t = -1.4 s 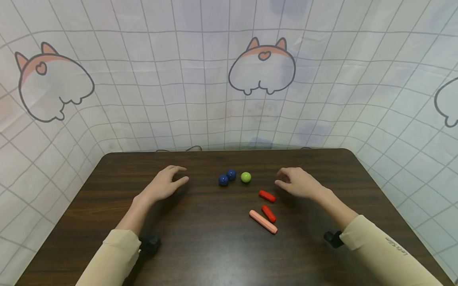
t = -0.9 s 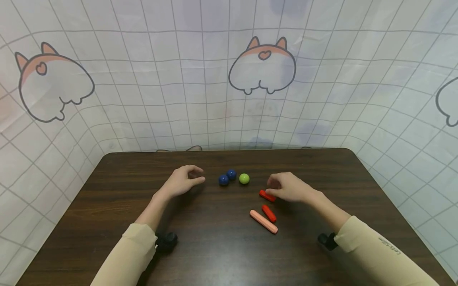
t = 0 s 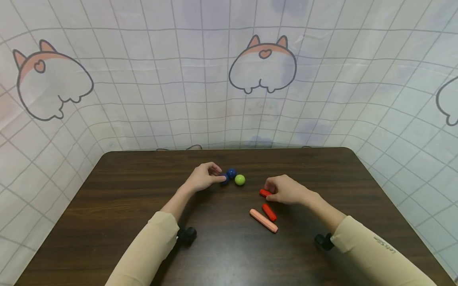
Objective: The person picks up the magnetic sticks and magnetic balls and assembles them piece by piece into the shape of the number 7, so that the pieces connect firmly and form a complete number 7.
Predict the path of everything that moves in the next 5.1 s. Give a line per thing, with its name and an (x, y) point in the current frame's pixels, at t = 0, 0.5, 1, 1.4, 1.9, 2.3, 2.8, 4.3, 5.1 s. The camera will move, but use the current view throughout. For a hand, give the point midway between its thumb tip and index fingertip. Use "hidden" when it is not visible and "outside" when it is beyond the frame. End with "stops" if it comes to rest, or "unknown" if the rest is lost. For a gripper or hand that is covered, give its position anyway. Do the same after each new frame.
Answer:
dark blue magnetic ball: (224, 180) (223, 179) (222, 181) (220, 186) (222, 191) stops
short red magnetic stick: (267, 195) (266, 194) (265, 193) (262, 192) (256, 192) (250, 193) (243, 195) (237, 195) (237, 193)
left hand: (223, 174) (225, 176) (223, 178) (222, 184) (225, 189) (227, 192) (228, 194) (226, 193) (225, 191)
right hand: (265, 193) (265, 193) (264, 191) (260, 191) (254, 191) (248, 192) (242, 193) (247, 174) (243, 175)

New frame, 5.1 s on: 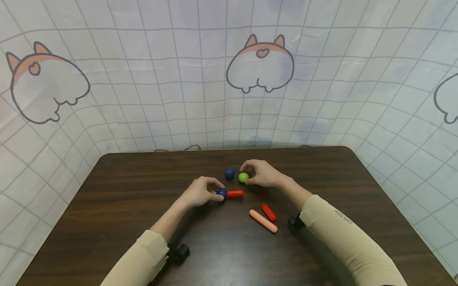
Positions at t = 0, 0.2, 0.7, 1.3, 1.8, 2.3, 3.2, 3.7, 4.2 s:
short red magnetic stick: (235, 194) (235, 193) (234, 192) (233, 191) (232, 190) (231, 188) stops
right hand: (242, 175) (241, 176) (240, 177) (241, 179) (243, 180) (244, 183) (241, 184) stops

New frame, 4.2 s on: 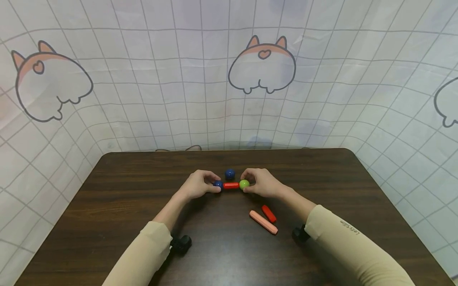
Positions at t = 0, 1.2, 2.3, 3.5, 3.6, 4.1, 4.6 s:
short red magnetic stick: (269, 214) (269, 214) (269, 214) (266, 200) (264, 197) (257, 193) (251, 195)
right hand: (241, 184) (257, 191) (264, 211) (263, 197) (261, 195) (255, 191) (247, 191)

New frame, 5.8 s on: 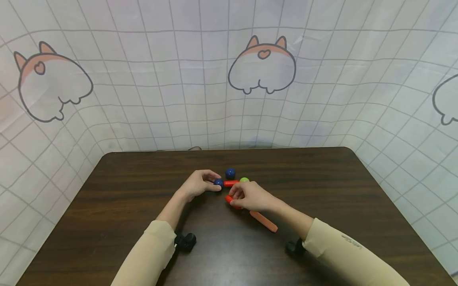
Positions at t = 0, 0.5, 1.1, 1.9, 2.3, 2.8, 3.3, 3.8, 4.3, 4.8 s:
short red magnetic stick: (233, 202) (227, 206) (221, 214) (217, 223) stops
right hand: (230, 197) (225, 202) (219, 211) (216, 220) (218, 220) (225, 213) (236, 206) (248, 200) (253, 208) (254, 213)

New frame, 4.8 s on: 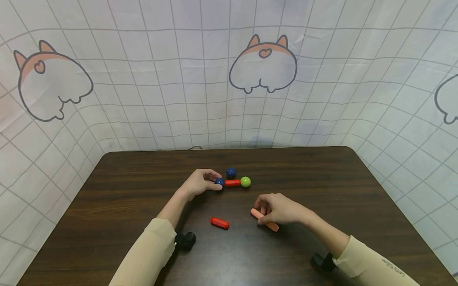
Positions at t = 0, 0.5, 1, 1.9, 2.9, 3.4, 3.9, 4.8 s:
long peach magnetic stick: (265, 220) (265, 220) (263, 219) (257, 212) (250, 201) (248, 199) (244, 198) (243, 199)
right hand: (255, 213) (256, 216) (255, 213) (250, 203) (246, 193) (244, 192) stops

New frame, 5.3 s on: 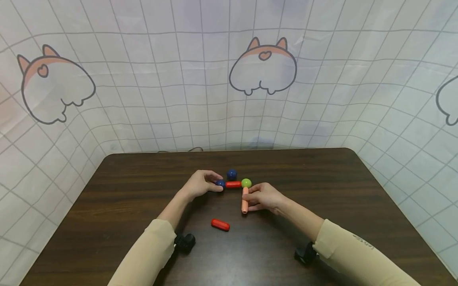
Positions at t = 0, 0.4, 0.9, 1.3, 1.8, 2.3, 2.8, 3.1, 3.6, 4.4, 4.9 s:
short red magnetic stick: (220, 225) (220, 225) (220, 225) (220, 225) (220, 225) (220, 225) (222, 225) (221, 223) (221, 223) (227, 220) (229, 219)
left hand: (223, 182) (222, 182) (218, 182) (220, 190) (225, 207) (227, 218) (226, 222) (225, 223) (225, 223) (230, 219) (230, 219)

